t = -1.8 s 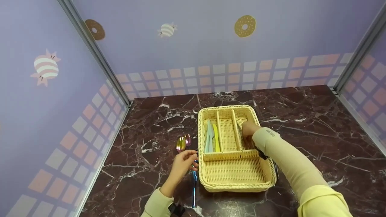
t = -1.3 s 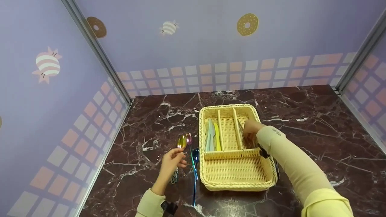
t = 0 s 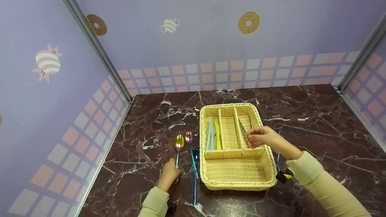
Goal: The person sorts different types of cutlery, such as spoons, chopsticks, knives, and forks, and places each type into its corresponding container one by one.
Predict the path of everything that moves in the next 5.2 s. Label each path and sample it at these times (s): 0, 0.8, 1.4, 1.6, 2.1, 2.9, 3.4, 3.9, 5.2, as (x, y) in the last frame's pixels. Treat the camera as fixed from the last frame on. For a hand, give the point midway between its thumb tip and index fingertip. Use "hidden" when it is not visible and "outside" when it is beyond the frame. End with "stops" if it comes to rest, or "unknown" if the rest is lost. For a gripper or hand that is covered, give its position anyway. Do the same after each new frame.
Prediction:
gold iridescent spoon with ornate handle: (177, 157) (177, 156) (215, 134) (229, 138) (230, 137) (227, 127) (226, 131) stops
left hand: (175, 165) (172, 166) (214, 148) (227, 150) (224, 151) (196, 155) (194, 158) (190, 159) (190, 160)
right hand: (245, 134) (243, 136) (230, 132) (228, 133) (227, 133) (224, 127) (223, 135) (227, 128) (264, 138)

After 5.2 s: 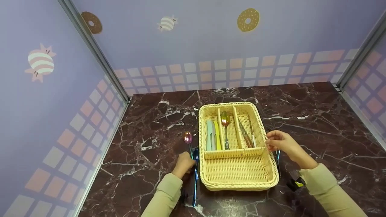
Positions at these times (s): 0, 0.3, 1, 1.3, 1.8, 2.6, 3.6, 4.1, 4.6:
pink iridescent spoon: (191, 153) (192, 151) (185, 144) (185, 135) (221, 126) (231, 126) (232, 126) (232, 131) (233, 134)
left hand: (190, 160) (189, 158) (181, 148) (182, 140) (215, 132) (221, 133) (185, 147) (182, 149) (185, 164)
right hand: (264, 137) (265, 138) (261, 138) (255, 137) (231, 121) (229, 118) (227, 123) (229, 133) unknown

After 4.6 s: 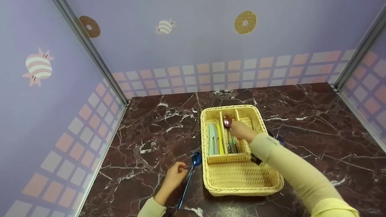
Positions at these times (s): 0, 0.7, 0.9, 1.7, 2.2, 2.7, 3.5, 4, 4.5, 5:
blue spoon: (189, 180) (191, 177) (190, 178) (186, 171) (207, 141) (229, 141) (232, 127) (232, 131) stops
left hand: (184, 166) (180, 191) (179, 193) (179, 182) (205, 154) (225, 155) (218, 154) (216, 159) (212, 157) (196, 154)

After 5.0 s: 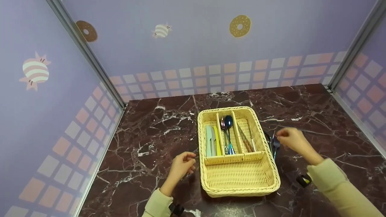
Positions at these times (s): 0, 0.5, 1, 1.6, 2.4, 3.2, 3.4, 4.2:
rainbow fork: (271, 148) (271, 148) (271, 148) (271, 148) (271, 148) (271, 148) (275, 154) (279, 145)
dark purple fork: (272, 147) (272, 147) (276, 154) (280, 148) (283, 147) (282, 144) stops
left hand: (193, 156) (189, 158) (189, 160) stops
right hand: (274, 135) (273, 164) (273, 164) (277, 156) (279, 154) (280, 163) (277, 169) (280, 157)

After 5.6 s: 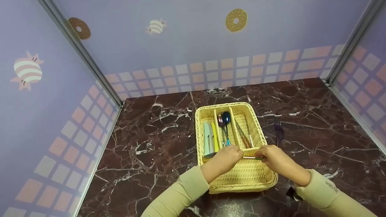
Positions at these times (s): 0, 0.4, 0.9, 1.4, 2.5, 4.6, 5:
left hand: (237, 153) (232, 158) (234, 160) (235, 160) (194, 176) (193, 178) (194, 173)
right hand: (258, 157) (260, 150) (261, 153) (263, 152) (273, 156) (277, 151) (277, 146)

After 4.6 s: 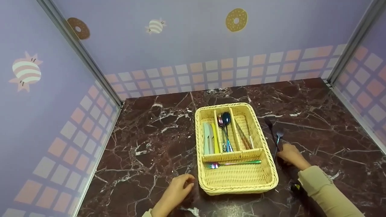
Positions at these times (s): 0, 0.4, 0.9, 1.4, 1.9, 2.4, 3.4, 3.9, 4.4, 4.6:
dark purple fork: (274, 139) (278, 138) (252, 140) (236, 151) (238, 155) (240, 162) (237, 170) stops
left hand: (192, 179) (194, 175) (223, 155) (236, 147) (234, 152) (232, 156) (233, 163) (228, 157) (211, 166) (207, 166)
right hand: (277, 152) (277, 148) (263, 149) (257, 158) (257, 143) (261, 142) (269, 141) (281, 150) (272, 161) (274, 161)

